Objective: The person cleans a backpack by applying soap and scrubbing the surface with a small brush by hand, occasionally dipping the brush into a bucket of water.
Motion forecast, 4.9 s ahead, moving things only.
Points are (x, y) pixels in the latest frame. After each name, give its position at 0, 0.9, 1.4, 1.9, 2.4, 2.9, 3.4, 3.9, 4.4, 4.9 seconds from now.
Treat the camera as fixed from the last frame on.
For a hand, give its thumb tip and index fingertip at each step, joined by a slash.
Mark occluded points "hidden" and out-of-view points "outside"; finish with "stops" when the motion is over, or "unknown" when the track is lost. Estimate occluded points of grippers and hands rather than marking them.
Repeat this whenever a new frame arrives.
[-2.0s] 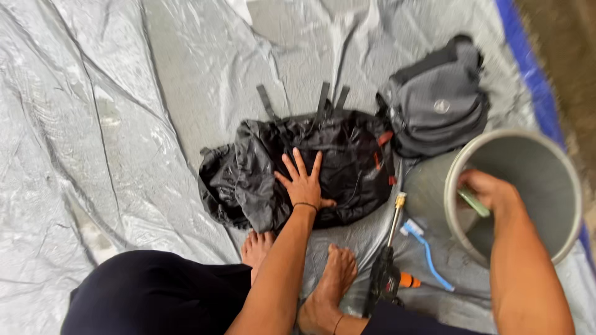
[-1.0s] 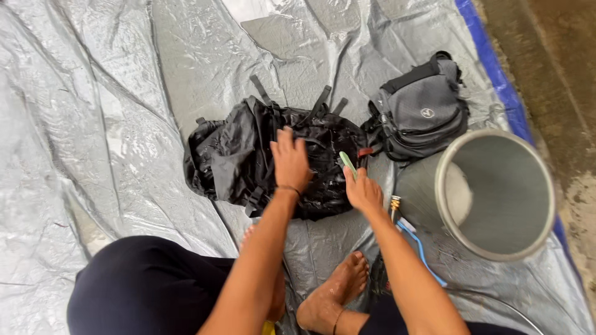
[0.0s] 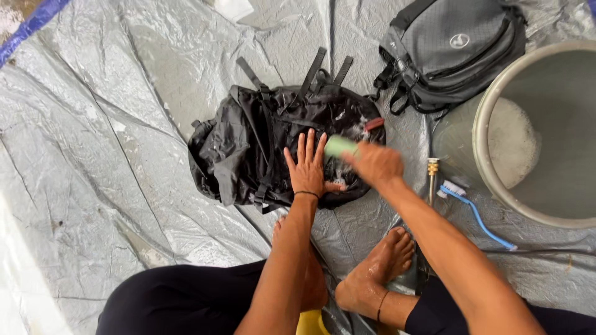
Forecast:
light green scrub brush: (346, 148) (360, 117) (347, 196) (373, 144) (332, 174) (367, 166) (359, 193) (435, 118) (472, 131) (498, 141)
left hand: (343, 192)/(326, 138) (347, 200)/(312, 150) (331, 187)/(314, 150) (342, 205)/(313, 148) (327, 183)/(314, 150) (337, 200)/(314, 150) (339, 200)/(316, 146) (331, 169)/(325, 153) (346, 188)/(315, 135) (349, 187)/(322, 139)
right hand: (342, 164)/(367, 158) (356, 121)/(379, 124) (348, 209)/(364, 197) (362, 156)/(387, 158) (331, 188)/(350, 179) (362, 182)/(384, 178) (356, 208)/(377, 206) (421, 139)/(452, 139) (518, 177)/(512, 180) (487, 174)/(494, 165)

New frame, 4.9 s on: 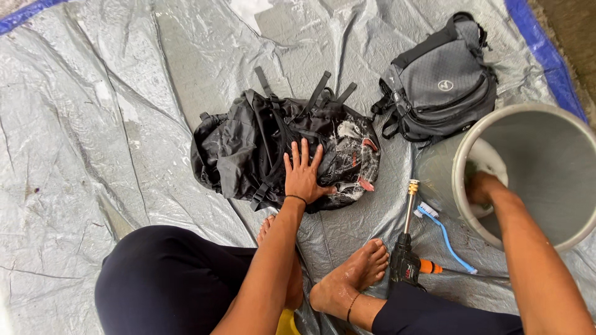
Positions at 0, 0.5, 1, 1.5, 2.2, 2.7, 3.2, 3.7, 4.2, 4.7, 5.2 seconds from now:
black backpack: (285, 152) (287, 150) (291, 154) (290, 157) (307, 178) (304, 176) (297, 164) (304, 156) (309, 150) stops
light green scrub brush: (471, 174) (467, 182) hidden hidden (471, 200) (468, 196) (473, 196) (479, 196) (382, 168) (366, 167) (328, 200)
left hand: (339, 194)/(322, 146) (330, 160)/(326, 150) (335, 170)/(307, 160) (290, 154)/(283, 132) (317, 174)/(311, 162) (348, 230)/(349, 183) (312, 156)/(307, 165) (304, 179)/(295, 162) (331, 189)/(334, 173) (323, 219)/(320, 167) (318, 208)/(303, 187)
right hand: (460, 201)/(466, 195) (459, 196)/(461, 195) (467, 190)/(470, 206) (457, 201)/(455, 197) (455, 194)/(454, 196) (458, 197)/(457, 198) (453, 192)/(447, 192) (472, 176)/(458, 175) (370, 171)/(360, 160) (366, 181)/(382, 164) (333, 214)/(337, 198)

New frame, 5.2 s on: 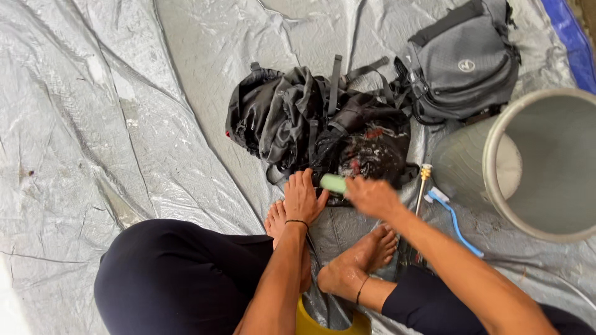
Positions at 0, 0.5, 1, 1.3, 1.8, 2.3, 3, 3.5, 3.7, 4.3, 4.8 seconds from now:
light green scrub brush: (338, 184) (378, 181) (362, 180) (365, 170) (347, 194) (396, 191) (390, 152) (342, 182) (398, 158) (369, 184) (373, 191)
left hand: (328, 193)/(312, 171) (320, 168)/(316, 177) (330, 174)/(317, 176) (325, 179)/(322, 179) (329, 175)/(331, 175) (323, 172)/(324, 176) (325, 170)/(318, 178) (320, 171)/(320, 170) (320, 171)/(319, 172) (318, 173)/(318, 175) (327, 194)/(322, 182)
right hand: (344, 198)/(347, 182) (369, 194)/(379, 200) (354, 195)/(378, 189) (357, 190)/(378, 187) (344, 208)/(357, 212) (386, 196)/(394, 206) (382, 158)/(393, 170) (337, 197)/(353, 198) (389, 167)/(408, 178) (361, 201)/(381, 205) (356, 211)/(376, 216)

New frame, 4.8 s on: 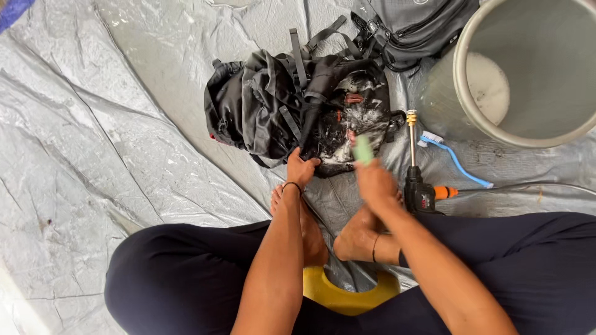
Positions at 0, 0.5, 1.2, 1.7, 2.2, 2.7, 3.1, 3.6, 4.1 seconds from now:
black backpack: (299, 112) (294, 112) (297, 111) (298, 115) (298, 116) (287, 115) stops
light green scrub brush: (364, 152) (344, 165) (343, 156) (358, 121) (354, 145) (355, 136) (378, 130) (349, 162) (365, 122)
left hand: (319, 166)/(312, 156) (316, 167)/(313, 156) (317, 169)/(316, 155) (319, 168)/(316, 156) (312, 160)/(314, 161) (325, 167)/(317, 156) (337, 185)/(316, 141) (322, 165)/(295, 142) (312, 132)/(299, 122)
right hand: (353, 175)/(374, 175) (331, 179)/(342, 187) (346, 174)/(366, 165) (356, 140)/(377, 146) (353, 168)/(374, 166) (359, 155)/(383, 149) (373, 145)/(396, 154) (355, 176)/(375, 168) (360, 134)/(385, 142)

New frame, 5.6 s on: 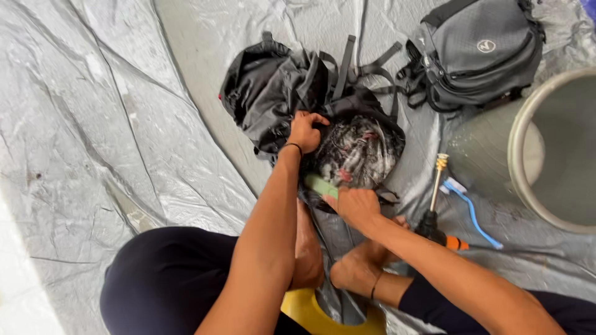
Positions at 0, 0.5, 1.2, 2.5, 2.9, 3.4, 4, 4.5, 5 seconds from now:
light green scrub brush: (324, 188) (371, 142) (360, 167) (362, 147) (385, 130) (381, 158) (403, 159) (594, 144) (543, 144)
left hand: (314, 134)/(333, 123) (315, 139)/(330, 128) (322, 142)/(332, 131) (332, 153)/(340, 127) (330, 152)/(342, 123) (330, 151)/(344, 125) (328, 152)/(344, 129) (331, 138)/(343, 104) (324, 139)/(310, 129)
right hand: (325, 203)/(348, 206) (367, 170)/(385, 174) (359, 188)/(381, 187) (356, 166)/(375, 177) (379, 147)/(396, 162) (377, 178)/(390, 189) (400, 174)/(421, 187) (585, 135)/(559, 159) (478, 160)/(471, 161)

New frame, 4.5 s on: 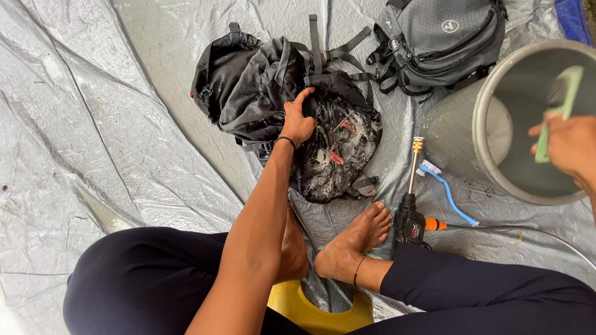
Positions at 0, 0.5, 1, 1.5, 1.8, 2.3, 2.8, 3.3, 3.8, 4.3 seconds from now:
light green scrub brush: (557, 114) (508, 117) (456, 121) (292, 164) (304, 161) (318, 160) (310, 165) (294, 171) (299, 178) (351, 140)
left hand: (306, 126)/(316, 92) (298, 128)/(283, 119) (297, 143)/(286, 134) (278, 153)/(282, 152) (282, 154)/(285, 153) (283, 155)/(284, 154) (283, 153)/(285, 151) (285, 147)/(286, 145) stops
right hand: (548, 106)/(526, 131) (453, 139)/(447, 140) (456, 125)/(440, 131) (293, 180)/(309, 176) (305, 178)/(322, 176) (316, 167)/(338, 160) (306, 179)/(326, 181) (294, 174)/(312, 173) (299, 185)/(319, 189) (351, 147)/(366, 158)

